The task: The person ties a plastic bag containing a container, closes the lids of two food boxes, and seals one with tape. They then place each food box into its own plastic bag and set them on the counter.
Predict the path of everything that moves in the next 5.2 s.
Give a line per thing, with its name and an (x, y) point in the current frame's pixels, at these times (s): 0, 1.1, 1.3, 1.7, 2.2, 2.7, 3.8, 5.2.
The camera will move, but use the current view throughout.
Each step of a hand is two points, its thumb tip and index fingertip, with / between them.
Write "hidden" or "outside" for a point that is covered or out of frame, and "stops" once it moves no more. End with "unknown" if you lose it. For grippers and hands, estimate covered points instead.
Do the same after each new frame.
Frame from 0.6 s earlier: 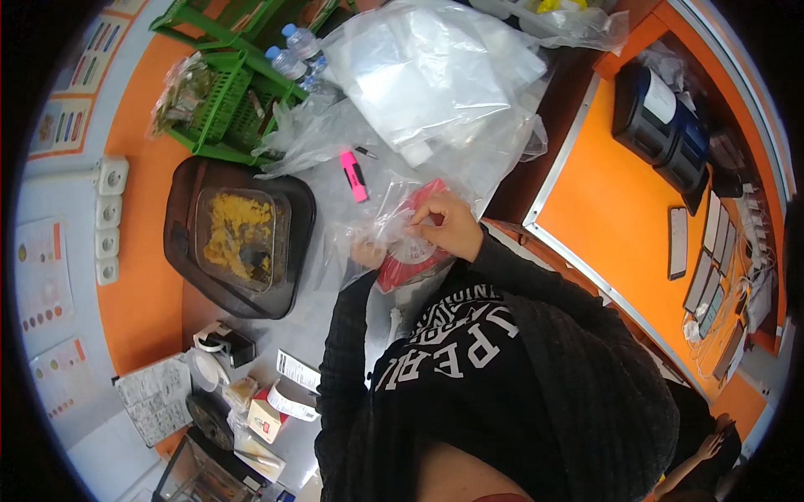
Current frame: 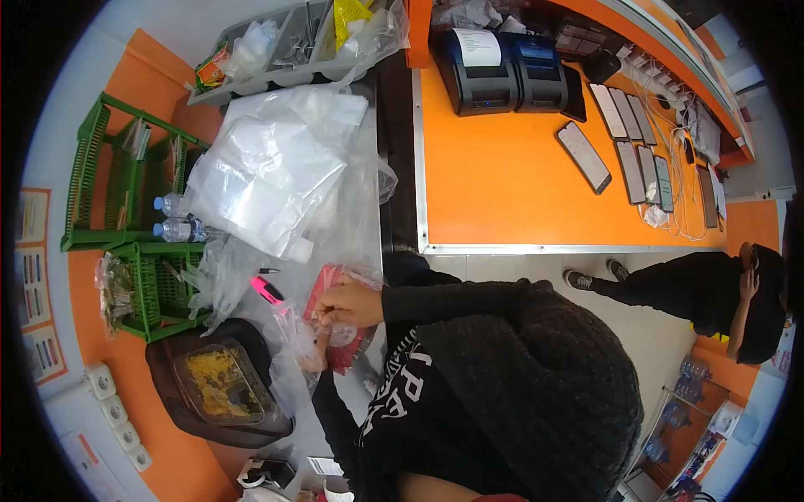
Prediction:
red food box in a clear plastic bag: (337, 321) (333, 322) (342, 322) (332, 314) (335, 316) (327, 319) (326, 319) (352, 351)
bunch of white zip ties: hidden hidden hidden (369, 427) (372, 402) (318, 427) (320, 412) (320, 412)
left hand: (316, 321)/(310, 314) (314, 323)/(311, 320) (311, 329)/(308, 327) (301, 358)/(297, 352) (393, 405)/(366, 410) (331, 435)/(322, 437) (349, 487)/(352, 493) (342, 391)/(321, 388)
right hand: (327, 323)/(325, 319) (331, 336)/(335, 334) (331, 332)/(338, 332) (336, 309)/(339, 308) (319, 304)/(323, 304) (303, 312)/(306, 307) (313, 325)/(293, 314) (346, 367)/(326, 370)

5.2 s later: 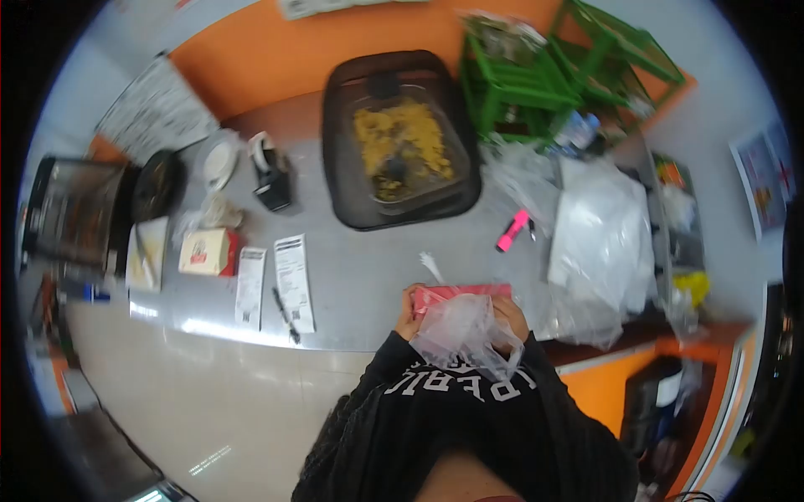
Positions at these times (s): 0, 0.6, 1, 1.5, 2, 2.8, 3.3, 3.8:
red food box in a clear plastic bag: (461, 314) (454, 314) (460, 294) (552, 375) (571, 447) (574, 441) (578, 429) (565, 433)
left hand: (436, 312)/(424, 281) (437, 304)/(438, 285) (478, 308)/(485, 291) (560, 385)/(571, 373) (611, 449)/(627, 434) unknown
right hand: (481, 326)/(480, 307) (512, 335)/(517, 315) (525, 364)/(532, 348) (533, 432)/(556, 430) (459, 482)/(469, 483) (532, 461)/(557, 474) (541, 438)/(567, 455) (537, 451)/(555, 466)

